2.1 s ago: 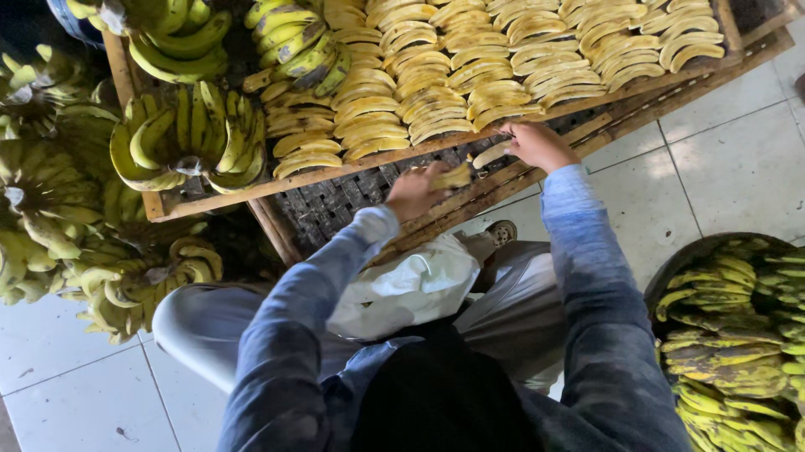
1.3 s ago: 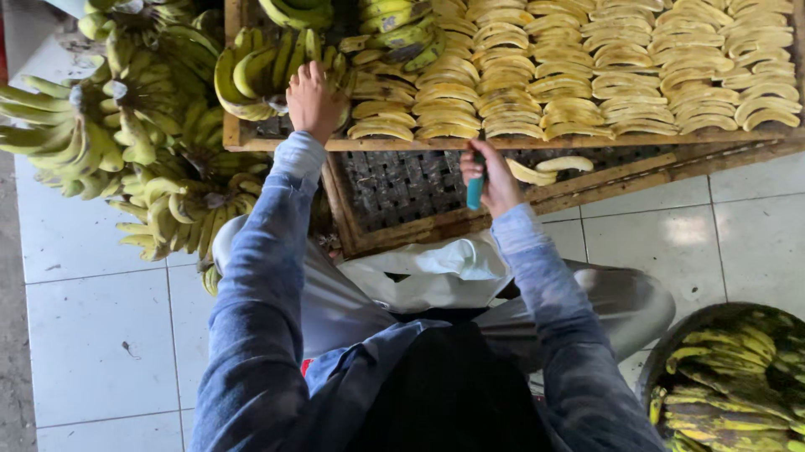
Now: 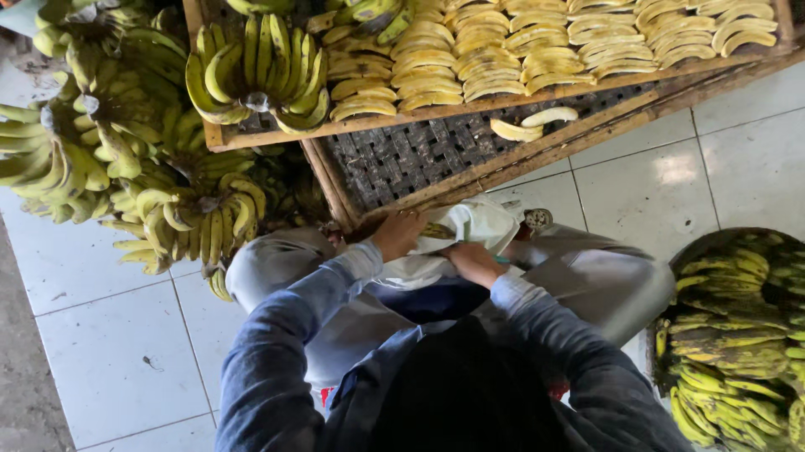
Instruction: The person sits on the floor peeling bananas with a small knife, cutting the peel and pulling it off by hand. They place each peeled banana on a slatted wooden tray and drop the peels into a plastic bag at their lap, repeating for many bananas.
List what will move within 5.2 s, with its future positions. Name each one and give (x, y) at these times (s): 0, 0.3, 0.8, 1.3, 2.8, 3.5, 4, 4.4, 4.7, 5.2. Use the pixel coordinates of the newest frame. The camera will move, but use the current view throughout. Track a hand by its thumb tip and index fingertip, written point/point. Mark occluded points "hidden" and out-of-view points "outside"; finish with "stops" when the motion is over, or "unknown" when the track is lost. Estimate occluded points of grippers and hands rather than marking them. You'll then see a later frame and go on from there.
small knife with teal handle: (483, 251) (471, 251) (451, 250) hidden (462, 254) (469, 245) (470, 236) (454, 239) (444, 236) (477, 234)
banana: (434, 231) (439, 234) (428, 177) (428, 264) (438, 247) (399, 232) (421, 229) (414, 226) (417, 221) (412, 230)
left hand: (420, 247)/(425, 216) (428, 222)/(436, 197) (426, 194)/(410, 164) (427, 279)/(419, 268) (432, 245)/(438, 230) (399, 230)/(409, 209) (400, 226)/(426, 204) (400, 217)/(424, 209) (417, 223)/(422, 211) (417, 229)/(405, 207)
right hand: (450, 259)/(435, 253) (453, 290)/(438, 286) (453, 263)/(459, 257) (454, 219)/(461, 215) (467, 252)/(460, 255) (444, 249)/(453, 238) (446, 225)/(446, 225) (425, 237)/(432, 231) (438, 230)/(442, 226) (461, 224)/(459, 222)

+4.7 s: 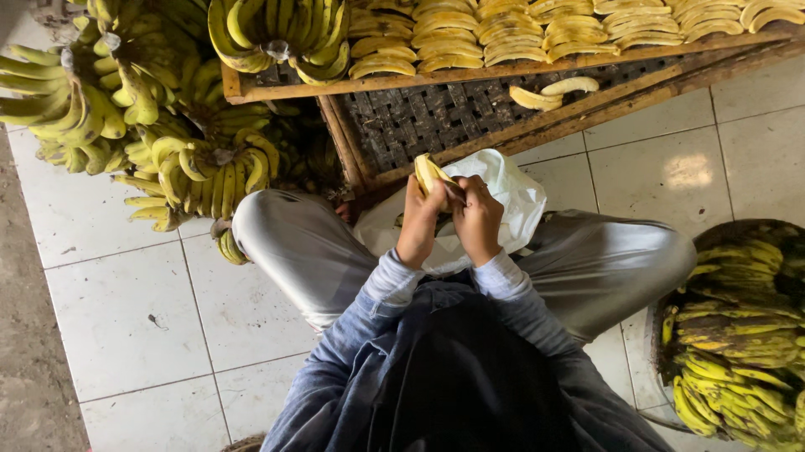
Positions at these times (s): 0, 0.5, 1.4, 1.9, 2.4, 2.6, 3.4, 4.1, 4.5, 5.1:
small knife with teal handle: (458, 193) (491, 195) (453, 216) hidden hidden hidden hidden (458, 174) (485, 197) (465, 184)
banana: (431, 178) (425, 189) (424, 200) (414, 186) (509, 98) (500, 108) stops
banana: hidden hidden hidden hidden (318, 67) (323, 64) (418, 150) (434, 171) (391, 204) (424, 152)
left hand: (432, 180)/(436, 170) (430, 188)/(419, 167) (432, 206)/(427, 180) (420, 193)/(408, 172) (354, 104)/(337, 68) (323, 86)/(321, 60) (404, 150)/(424, 143) (428, 168)/(431, 145) (418, 212)/(408, 179) (421, 162)/(441, 141)
right hand: (452, 187)/(456, 184) (475, 184)/(473, 183) (443, 216)/(444, 205) (439, 208)/(440, 191) (504, 111)/(517, 98) (501, 112)/(509, 95) (449, 143)/(445, 109) (454, 175)/(453, 168) (477, 168)/(482, 202) (435, 181)/(450, 165)

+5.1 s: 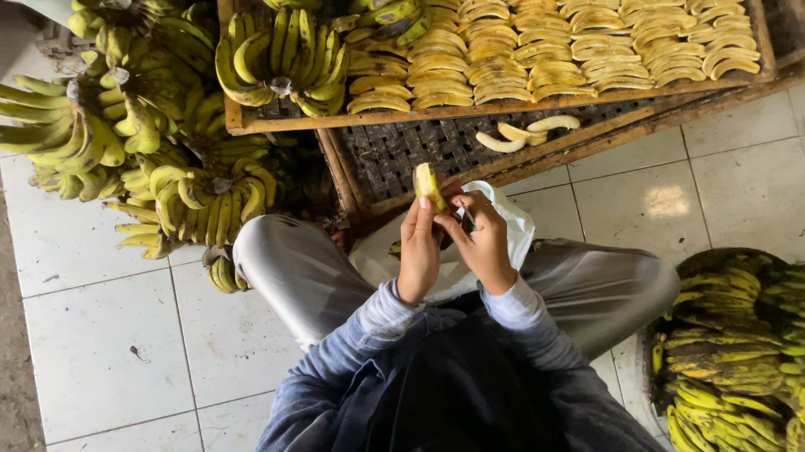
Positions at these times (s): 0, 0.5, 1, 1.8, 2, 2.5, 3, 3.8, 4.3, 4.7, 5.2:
small knife with teal handle: (467, 220) (474, 206) (473, 203) (507, 230) (472, 218) (491, 170) (508, 127) hidden hidden (471, 207) (468, 201)
banana: (429, 190) (437, 182) (438, 184) (399, 176) (408, 181) (506, 120) (502, 131) stops
banana: hidden hidden hidden hidden hidden (334, 61) (324, 62) (431, 192) (431, 186) (427, 196) (368, 175)
left hand: (424, 198)/(443, 178) (421, 174)/(437, 166) (447, 202)/(437, 164) (397, 176)/(386, 152) (411, 177)/(406, 154) (370, 85)/(342, 53) (326, 94)/(307, 69) (427, 199)/(434, 202) (430, 198)/(417, 182) (421, 195)/(420, 172) (358, 178)/(365, 152)
right hand: (438, 216)/(452, 201) (456, 189)/(450, 190) (454, 193)/(450, 191) (486, 219)/(478, 218) (450, 228)/(453, 208) (498, 131)/(506, 135) (495, 131)/(503, 114) (452, 201)/(451, 169) (448, 177)/(457, 167) (467, 181)/(461, 209) (444, 231)/(455, 237)

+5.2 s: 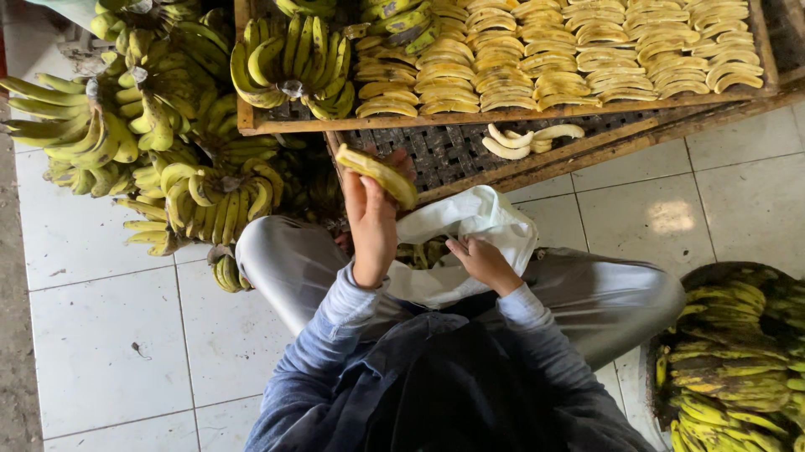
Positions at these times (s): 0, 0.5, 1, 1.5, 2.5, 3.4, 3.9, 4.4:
small knife with teal handle: (474, 205) (471, 201) (477, 207) (508, 215) (537, 179) (451, 169) hidden hidden
banana: (377, 175) (429, 187) (435, 177) (396, 170) (493, 150) (488, 155) stops
banana: hidden hidden hidden hidden (320, 110) (290, 152) (404, 195) (437, 210)
left hand: (367, 178)/(374, 154) (410, 181)/(429, 171) (440, 190)/(437, 172) (396, 169)/(394, 151) (340, 113)/(335, 99) (270, 151)/(284, 132) (389, 168)/(406, 171) (444, 197)/(448, 186)
right hand: (449, 237)/(460, 243) (453, 192)/(452, 192) (472, 179)/(463, 198) (488, 201)/(481, 212) (489, 162)/(501, 150) (440, 170)/(439, 155) (442, 186)/(439, 149) (460, 193)/(468, 171)

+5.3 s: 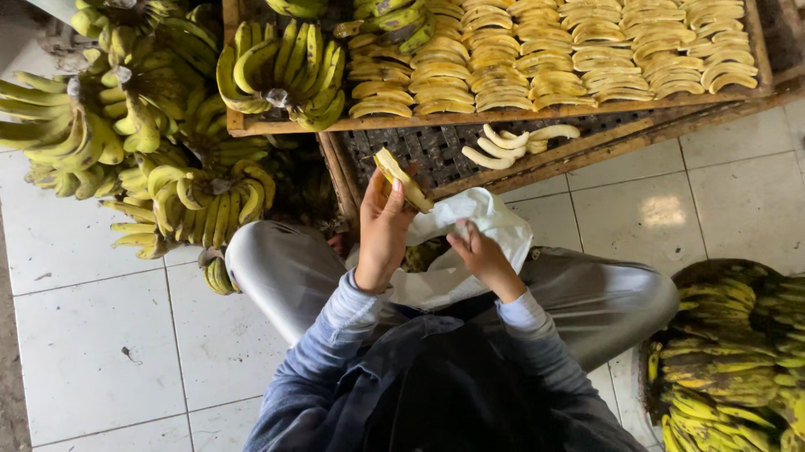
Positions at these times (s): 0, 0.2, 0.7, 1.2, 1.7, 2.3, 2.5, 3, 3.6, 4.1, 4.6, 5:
small knife with teal handle: (463, 232) (480, 215) (478, 211) (496, 210) (482, 211) (513, 244) (472, 236) (508, 145) (504, 143) (491, 157) (474, 174) (456, 191)
banana: (402, 180) (428, 189) (438, 192) (427, 192) (429, 206) (400, 188) (403, 186) (487, 149) (494, 140) stops
banana: hidden hidden hidden hidden hidden hidden hidden hidden (350, 99) (411, 169) (435, 187) (434, 189)
left hand: (396, 183)/(393, 155) (421, 189)/(431, 169) (424, 180)/(444, 170) (425, 193)/(425, 175) (430, 206)/(431, 188) (389, 183)/(395, 166) (401, 181)/(401, 163) (369, 102)/(351, 84) (346, 106)/(329, 82) (413, 184)/(414, 180) (437, 202)/(428, 181) (434, 193)/(435, 170)
right hand: (453, 237)/(458, 228) (454, 218)/(465, 202) (464, 191)/(457, 203) (494, 184)/(485, 199) (449, 219)/(458, 190) (485, 222)/(493, 212) (445, 237)/(449, 214) (484, 147)/(499, 151) (492, 145)/(503, 133) (452, 173)/(459, 138) (463, 185)/(465, 171) (463, 188)/(457, 195)

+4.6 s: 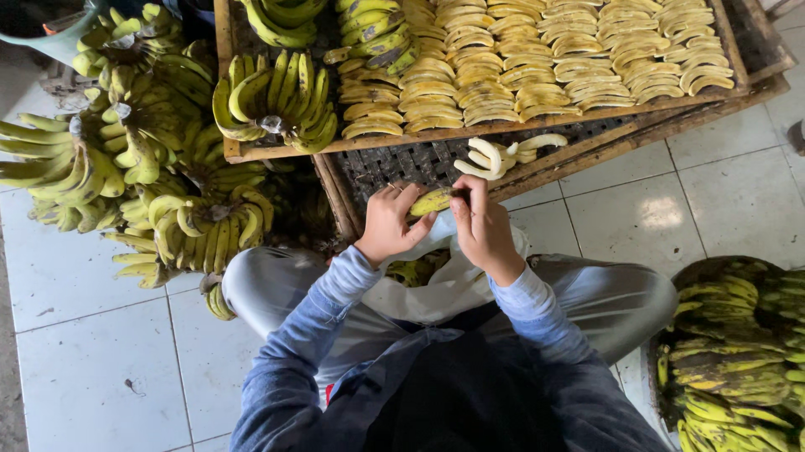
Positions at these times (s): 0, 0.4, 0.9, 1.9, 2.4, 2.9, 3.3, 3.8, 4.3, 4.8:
small knife with teal handle: (467, 187) (451, 205) (456, 209) (470, 219) (468, 224) (467, 228) (474, 208) (489, 213) (456, 231) (454, 185)
banana: (430, 202) (429, 204) (398, 201) (424, 216) (412, 214) (433, 203) (435, 214) (428, 203) (387, 184) (417, 191)
left hand: (433, 217)/(423, 197) (430, 208)/(429, 185) (405, 211)/(395, 180) (421, 212)/(436, 197) (412, 201)/(422, 202) (426, 210)/(437, 192) (408, 200)/(425, 190) (426, 200)/(431, 182) (368, 180)/(379, 157) (412, 199)/(413, 173)
right hand: (456, 199)/(458, 185) (458, 201)/(452, 208) (451, 243)/(446, 247) (480, 231)/(472, 208) (450, 266)/(440, 251) (451, 216)/(455, 208) (461, 206)/(457, 208) (484, 193)/(470, 194) (441, 231)/(441, 219) (424, 178)/(426, 159)

